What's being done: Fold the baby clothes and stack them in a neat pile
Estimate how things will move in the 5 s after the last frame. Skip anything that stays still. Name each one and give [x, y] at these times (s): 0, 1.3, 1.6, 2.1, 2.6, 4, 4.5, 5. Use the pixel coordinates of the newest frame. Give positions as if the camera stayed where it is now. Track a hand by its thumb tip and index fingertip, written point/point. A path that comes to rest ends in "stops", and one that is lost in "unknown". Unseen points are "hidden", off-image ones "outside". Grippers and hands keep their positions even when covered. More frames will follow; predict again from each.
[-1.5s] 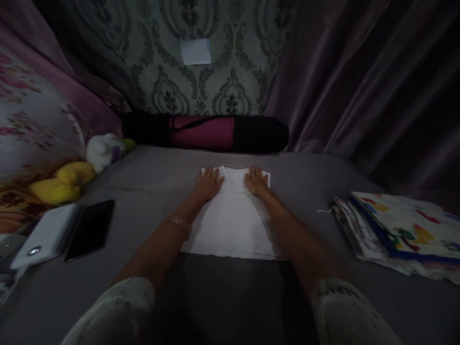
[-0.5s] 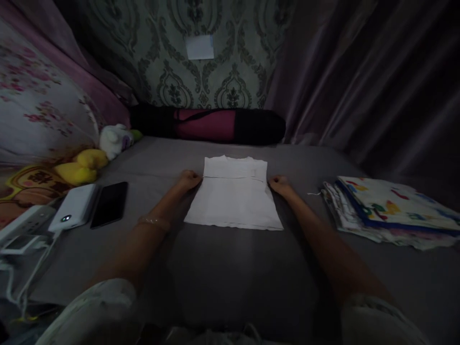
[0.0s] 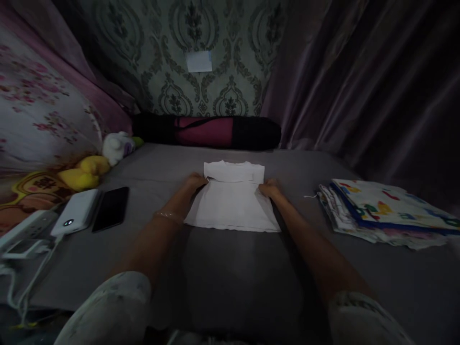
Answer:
white baby shirt: [233, 196] [232, 196] [232, 196] [232, 196] [232, 196] [232, 195] [231, 196] [234, 180]
left hand: [207, 183]/[204, 182] [223, 179]/[220, 171] [222, 175]/[216, 168] [216, 180]/[212, 173] [219, 198]/[219, 187] [221, 222]/[224, 220] [190, 213]/[196, 210] [199, 175]/[201, 177]
right hand: [262, 187]/[262, 190] [236, 180]/[239, 172] [236, 177]/[236, 170] [249, 175]/[252, 169] [248, 197]/[245, 188] [236, 224]/[237, 223] [274, 220]/[264, 218] [269, 181]/[266, 182]

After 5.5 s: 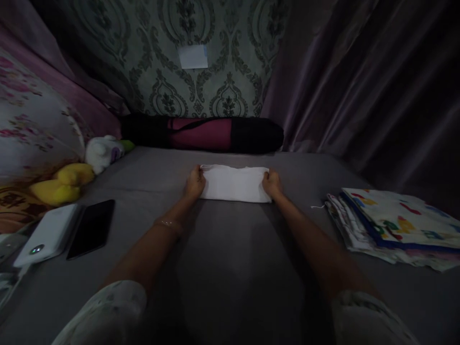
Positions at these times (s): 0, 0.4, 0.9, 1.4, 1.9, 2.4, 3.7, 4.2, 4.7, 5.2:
left hand: [201, 172]/[204, 170] [203, 171]/[205, 168] [203, 173]/[201, 171] [206, 171]/[203, 168] [229, 175]/[229, 168] [228, 177]/[227, 171] [218, 174]/[213, 170] [205, 174]/[202, 173] [204, 172]/[202, 172] [201, 174]/[203, 171]
right hand: [267, 173]/[265, 174] [265, 171]/[265, 172] [266, 174]/[267, 175] [264, 171]/[267, 171] [232, 178]/[231, 169] [230, 180]/[229, 172] [240, 176]/[244, 169] [239, 176]/[243, 170] [239, 176]/[243, 170] [231, 177]/[234, 170]

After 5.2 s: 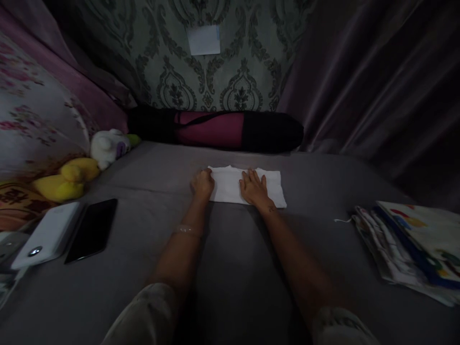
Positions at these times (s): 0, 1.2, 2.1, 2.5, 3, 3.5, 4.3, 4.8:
left hand: [208, 175]/[211, 171] [230, 177]/[226, 171] [221, 176]/[217, 169] [219, 180]/[214, 172] [217, 185]/[214, 178] [217, 185]/[215, 177] [215, 185]/[215, 176] [211, 182]/[212, 173]
right hand: [242, 180]/[244, 172] [257, 178]/[265, 171] [266, 178]/[273, 172] [262, 178]/[268, 171] [260, 182]/[267, 175] [243, 180]/[247, 172] [230, 180]/[235, 172] [224, 177]/[229, 169]

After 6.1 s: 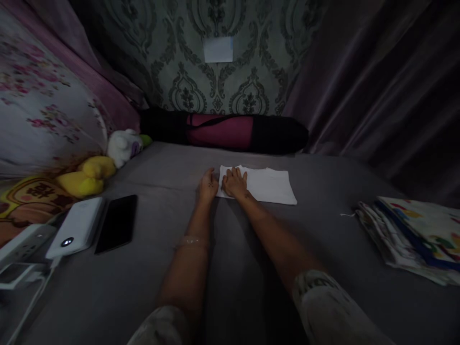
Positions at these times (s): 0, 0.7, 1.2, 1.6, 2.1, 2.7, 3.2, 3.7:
left hand: [212, 176]/[214, 168] [208, 166]/[212, 169] [224, 180]/[227, 172] [224, 181]/[228, 172] [224, 185]/[231, 175] [225, 186]/[233, 176] [227, 184]/[230, 176] [241, 185]/[240, 177]
right hand: [224, 176]/[227, 170] [215, 183]/[216, 169] [232, 174]/[235, 168] [239, 169]/[241, 165] [253, 174]/[257, 169] [269, 175]/[275, 171] [276, 182]/[282, 176] [256, 185]/[260, 176]

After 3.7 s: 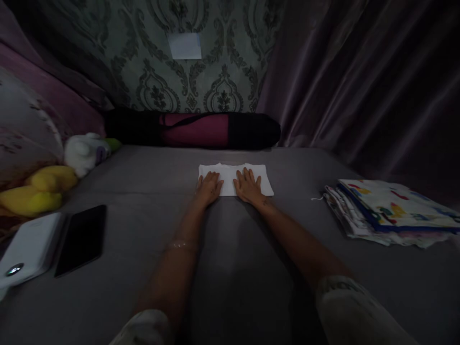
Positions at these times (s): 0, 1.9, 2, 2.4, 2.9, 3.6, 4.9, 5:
white baby shirt: [232, 180] [235, 180] [236, 178] [242, 164] [241, 201] [239, 206] stops
right hand: [236, 180]/[239, 171] [263, 170]/[258, 168] [265, 167]/[260, 166] [279, 155]/[277, 151] [282, 208]/[274, 203] [271, 209]/[259, 202] [238, 200]/[235, 188] [238, 199]/[235, 188]

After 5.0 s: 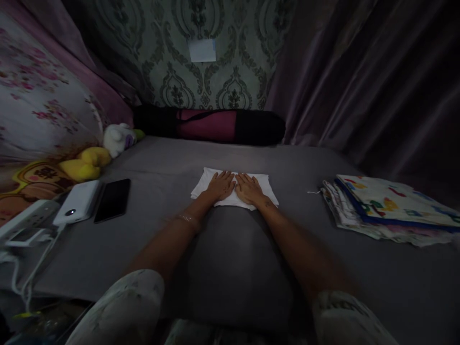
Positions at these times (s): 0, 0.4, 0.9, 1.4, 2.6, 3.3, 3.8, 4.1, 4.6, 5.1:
left hand: [234, 183]/[234, 176] [229, 180]/[230, 173] [224, 177]/[219, 172] [221, 178]/[217, 174] [207, 184]/[206, 176] [201, 183]/[202, 175] [195, 182]/[197, 173] [192, 183]/[196, 172] stops
right hand: [237, 185]/[235, 176] [234, 183]/[232, 174] [244, 181]/[247, 173] [247, 180]/[249, 174] [253, 184]/[255, 176] [236, 184]/[240, 177] [228, 185]/[233, 177] [214, 185]/[220, 176] [208, 180]/[213, 173] [204, 179]/[209, 172]

